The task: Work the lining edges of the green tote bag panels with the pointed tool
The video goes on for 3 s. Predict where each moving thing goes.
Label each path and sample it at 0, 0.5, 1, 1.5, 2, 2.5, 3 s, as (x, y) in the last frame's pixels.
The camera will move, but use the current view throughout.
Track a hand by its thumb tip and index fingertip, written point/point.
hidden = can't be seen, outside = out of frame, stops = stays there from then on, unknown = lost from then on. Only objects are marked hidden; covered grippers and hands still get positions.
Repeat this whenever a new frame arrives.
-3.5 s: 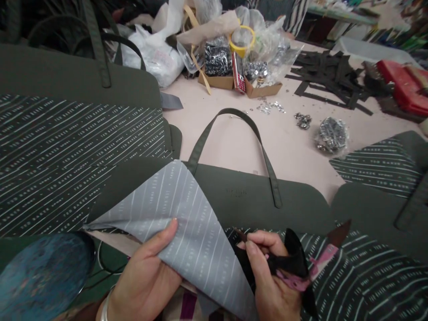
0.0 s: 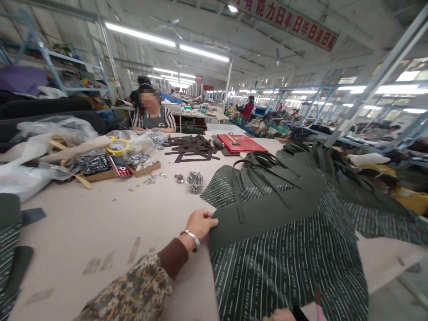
green tote panel with striped lining: (281, 245) (257, 250) stops
green tote panel with striped lining: (8, 234) outside outside outside outside stops
left hand: (218, 213)/(215, 216) (85, 254)/(74, 252) outside outside/(114, 318) outside outside outside

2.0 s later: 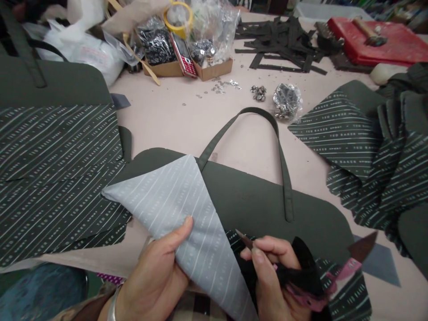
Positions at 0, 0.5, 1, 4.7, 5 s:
pointed tool with pink snips and black cloth: (301, 276) (299, 276) (303, 281) (281, 258) (287, 258)
green tote panel with striped lining: (224, 232) (223, 231) (224, 232) (416, 160) (416, 160)
green tote panel with striped lining: (57, 143) (57, 143) (57, 143) (205, 215) (222, 224)
left hand: (197, 216)/(203, 211) (195, 215)/(200, 211) (195, 217)/(201, 212) (112, 159)/(120, 155) (100, 242)/(124, 219)
right hand: (257, 246)/(255, 248) (254, 246)/(252, 248) (257, 250)/(255, 251) (252, 239)/(252, 234) (251, 235)/(253, 233)

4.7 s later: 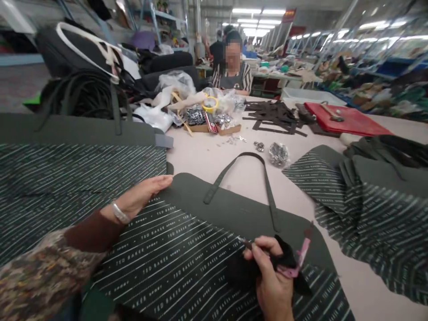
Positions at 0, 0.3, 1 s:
green tote panel with striped lining: (211, 250) (223, 245) (234, 233)
left hand: (171, 182)/(174, 181) (160, 234)/(168, 225) (211, 221)/(213, 218)

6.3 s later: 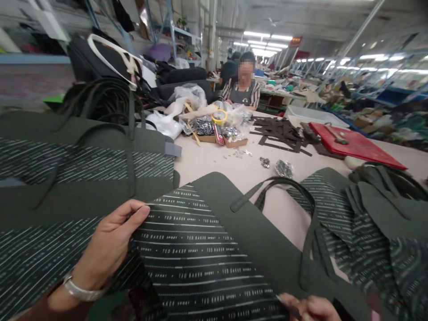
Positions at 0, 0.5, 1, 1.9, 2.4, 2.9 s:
pointed tool with pink snips and black cloth: hidden outside outside (280, 280) (270, 276) (264, 277)
green tote panel with striped lining: (221, 254) (247, 272) (227, 267) (216, 249) (211, 249) (209, 250)
left hand: (161, 209)/(156, 216) (223, 246)/(221, 256) (202, 252)/(206, 248) (215, 239)/(219, 248) (212, 237)/(219, 251) (210, 246)/(213, 256)

